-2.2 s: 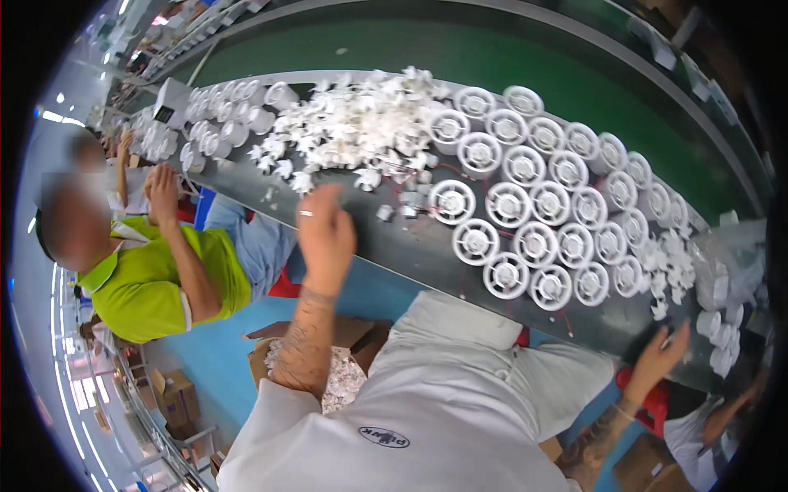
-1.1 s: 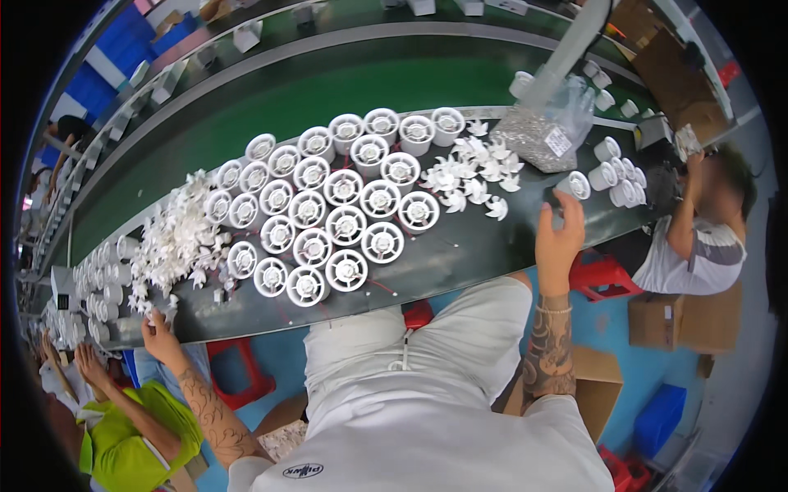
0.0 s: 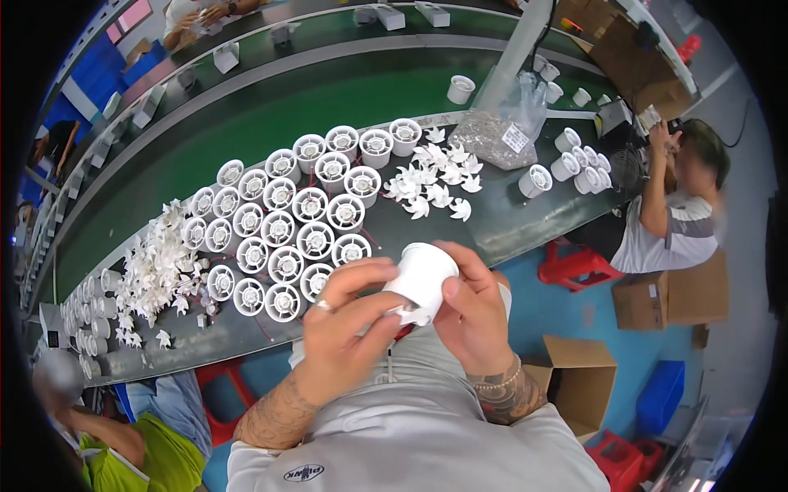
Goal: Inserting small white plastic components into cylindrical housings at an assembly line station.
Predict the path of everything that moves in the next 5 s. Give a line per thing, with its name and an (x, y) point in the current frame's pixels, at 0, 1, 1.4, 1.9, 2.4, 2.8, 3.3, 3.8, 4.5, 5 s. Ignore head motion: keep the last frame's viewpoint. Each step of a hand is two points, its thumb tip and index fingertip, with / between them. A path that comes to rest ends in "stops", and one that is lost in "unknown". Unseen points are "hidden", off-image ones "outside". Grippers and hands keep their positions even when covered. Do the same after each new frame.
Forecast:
white cylindrical fan housing: (421, 277) (413, 304) (422, 308) (394, 306) (384, 276) (512, 189) hidden hidden (516, 196) (516, 196)
white cylindrical fan housing: (461, 89) (461, 89) (461, 89) (461, 89) (461, 89) (461, 89) (379, 97) (376, 93) (224, 285) (313, 336)
small white plastic impeller: (412, 316) (428, 325) (435, 326) (415, 317) hidden hidden hidden hidden hidden hidden
small white plastic impeller: hidden hidden hidden hidden (179, 307) (179, 307) (179, 307) (177, 306) (352, 301) (384, 335)
left hand: (387, 313)/(393, 294) (415, 328)/(410, 319) (425, 332)/(419, 327) (418, 318)/(386, 309) (377, 341)/(358, 273) (215, 351)/(207, 338) (209, 335)/(191, 323) (190, 313)/(180, 307) (347, 312)/(347, 293) (377, 339)/(369, 328)
right hand: (457, 272)/(431, 241) (473, 284)/(459, 258) (489, 289)/(472, 262) (471, 271)/(442, 261) (433, 266)/(441, 245) (528, 186)/(534, 177) (413, 94)/(407, 74) (403, 85)/(402, 71) (417, 234)/(382, 215) (442, 276)/(413, 258)

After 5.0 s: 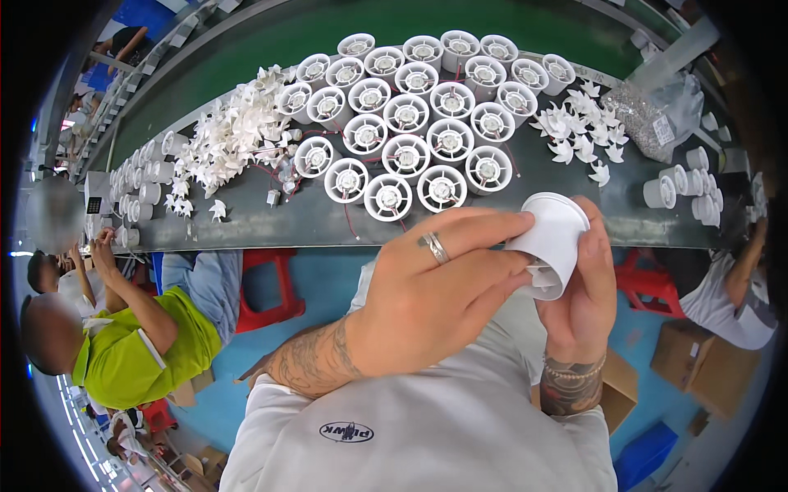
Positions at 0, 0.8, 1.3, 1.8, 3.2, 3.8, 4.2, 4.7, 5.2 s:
white cylindrical fan housing: (548, 244) (532, 241) (663, 185) (690, 180) hidden hidden hidden hidden hidden
white cylindrical fan housing: hidden hidden (636, 65) (636, 65) (562, 187) (565, 241) (564, 248) (577, 244) (557, 261)
small white plastic impeller: (218, 209) (218, 209) (223, 200) (227, 191) (578, 201) (560, 286) (551, 293) hidden hidden
left hand: (509, 276)/(513, 260) (514, 282)/(495, 247) (246, 196)/(236, 185) (253, 202)/(230, 183) (527, 204)/(550, 176) (529, 285)/(536, 265) (525, 287)/(508, 279) (556, 273)/(545, 228) (541, 291)/(531, 232)
right hand: (600, 233)/(566, 199) (570, 230)/(544, 210) (643, 202)/(656, 190) (693, 177)/(707, 175) (615, 144)/(571, 125) (622, 230)/(601, 213) (615, 238)/(601, 241) (625, 221)/(612, 232) (602, 229)/(591, 241)

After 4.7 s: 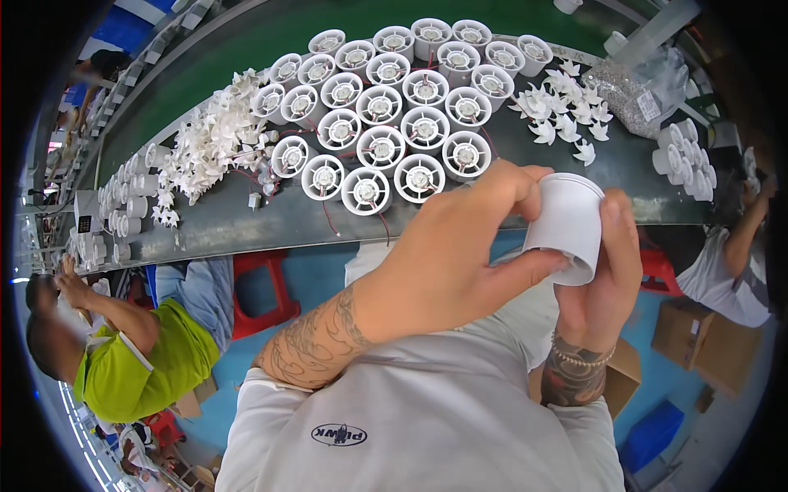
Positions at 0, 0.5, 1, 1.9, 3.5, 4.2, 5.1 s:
white cylindrical fan housing: (565, 228) (546, 246) (551, 255) (650, 162) stops
white cylindrical fan housing: (467, 156) (467, 156) (467, 156) (467, 156) (568, 193) (578, 211) (559, 209)
small white plastic impeller: hidden hidden hidden hidden (567, 220) (569, 242) (547, 242)
left hand: (542, 259)/(525, 212) (527, 278)/(513, 217) (531, 283)/(524, 226) (236, 215)/(230, 205) (537, 226)/(554, 203) (541, 243)/(548, 224) (529, 242)/(508, 232)
right hand: (613, 200)/(599, 213) (588, 209)/(578, 223) (582, 227)/(570, 232) (513, 183)/(510, 150) (611, 187)/(585, 157) (627, 216)/(598, 167) (606, 213)/(589, 169)

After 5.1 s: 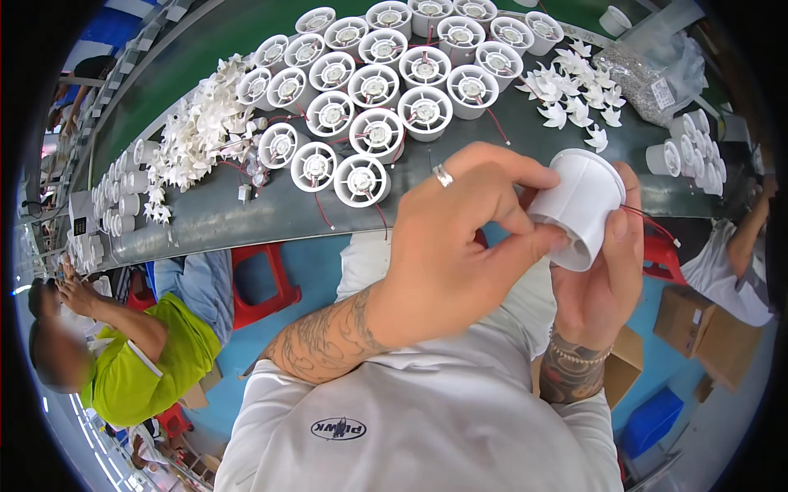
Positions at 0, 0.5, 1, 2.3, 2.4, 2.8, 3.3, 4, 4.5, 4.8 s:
white cylindrical fan housing: (576, 208) (566, 203) (652, 152) hidden hidden hidden (657, 146) stops
white cylindrical fan housing: outside outside outside outside outside outside outside (526, 279) (525, 242) (487, 147)
small white plastic impeller: hidden hidden hidden (174, 211) (175, 206) (172, 222) (311, 71) (516, 297) (493, 281) hidden
left hand: (540, 242)/(518, 232) (544, 228)/(529, 191) (366, 244)/(358, 232) (178, 212)/(173, 214) (177, 211)/(175, 211) (175, 227)/(178, 221) (288, 101)/(276, 67) (474, 293)/(490, 270) (471, 264)/(428, 265) (455, 197)/(408, 169)
right hand: (627, 215)/(606, 160) (605, 192)/(575, 163) (655, 176)/(669, 159) outside outside outside outside (629, 265)/(557, 190) (610, 266)/(549, 171) (570, 152)/(516, 117)

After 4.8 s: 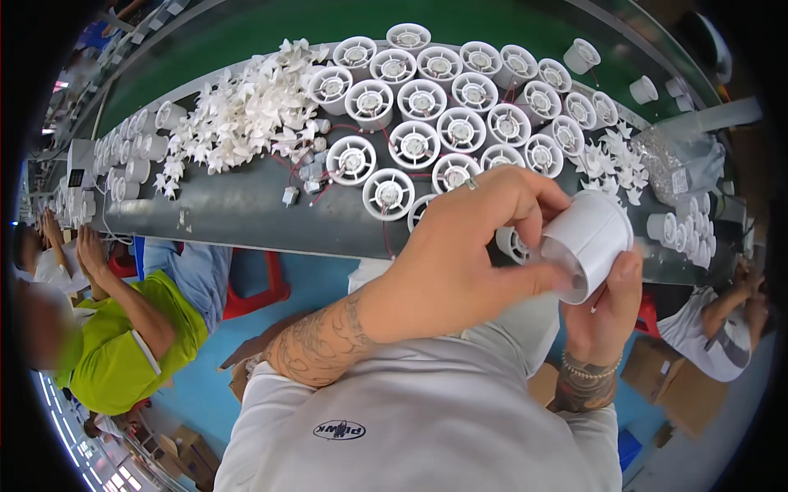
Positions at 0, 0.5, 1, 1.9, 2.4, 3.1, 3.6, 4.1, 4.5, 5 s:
white cylindrical fan housing: (586, 245) (632, 236) (653, 242) stops
white cylindrical fan housing: (581, 55) (581, 55) (581, 55) (541, 42) (630, 55) (532, 325) (584, 383) (580, 390) (574, 385) (572, 367)
small white plastic impeller: hidden hidden hidden (212, 158) (216, 174) (512, 342) (568, 383) (557, 376) (552, 378) (556, 368)
left hand: (542, 268)/(525, 243) (532, 258)/(544, 213) (236, 211)/(218, 197) (239, 174)/(216, 152) (222, 175)/(210, 171) (488, 348)/(494, 339) (549, 380)/(566, 380) (544, 377)/(544, 371) (542, 378)/(510, 381) (529, 366)/(513, 357)
right hand: (634, 261)/(593, 211) (637, 254)/(638, 247) (638, 122)/(643, 105) (558, 50)/(556, 40) (646, 69)/(648, 59) (591, 280)/(526, 236) (635, 318)/(583, 281) (628, 351)/(575, 306) (616, 357)/(579, 299) (606, 332)/(554, 288)

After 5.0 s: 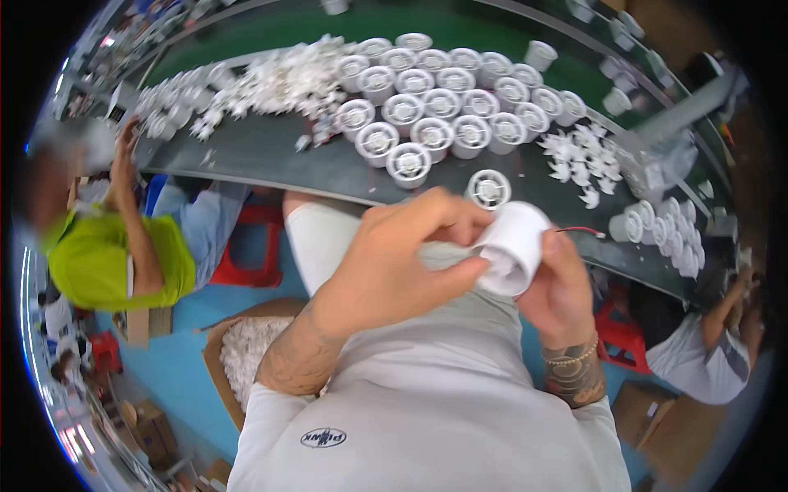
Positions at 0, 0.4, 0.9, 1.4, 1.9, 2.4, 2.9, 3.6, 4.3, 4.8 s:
white cylindrical fan housing: (511, 247) (636, 254) (645, 243) hidden hidden hidden (647, 228) stops
white cylindrical fan housing: (539, 55) (539, 55) (539, 55) (539, 55) (436, 5) outside (529, 56) (545, 113) (626, 277) (666, 249)
small white plastic impeller: hidden hidden hidden hidden (235, 116) (269, 97) (526, 107) (530, 126) hidden hidden
left hand: (473, 267)/(450, 239) (365, 236)/(357, 213) (276, 196)/(274, 192) (254, 147)/(235, 132) (238, 126)/(226, 120) (266, 98)/(266, 91) (492, 116)/(513, 91) (523, 133)/(504, 119) (598, 270)/(608, 240) (269, 117)/(264, 109)
right hand: (549, 232)/(500, 209) (630, 258)/(641, 263) (643, 263)/(657, 247) (645, 113)/(639, 88) (500, 50)/(498, 40) (531, 7)/(519, 13) (570, 79)/(529, 76) (576, 113)/(555, 119) (637, 278)/(641, 278) (681, 231)/(687, 217)

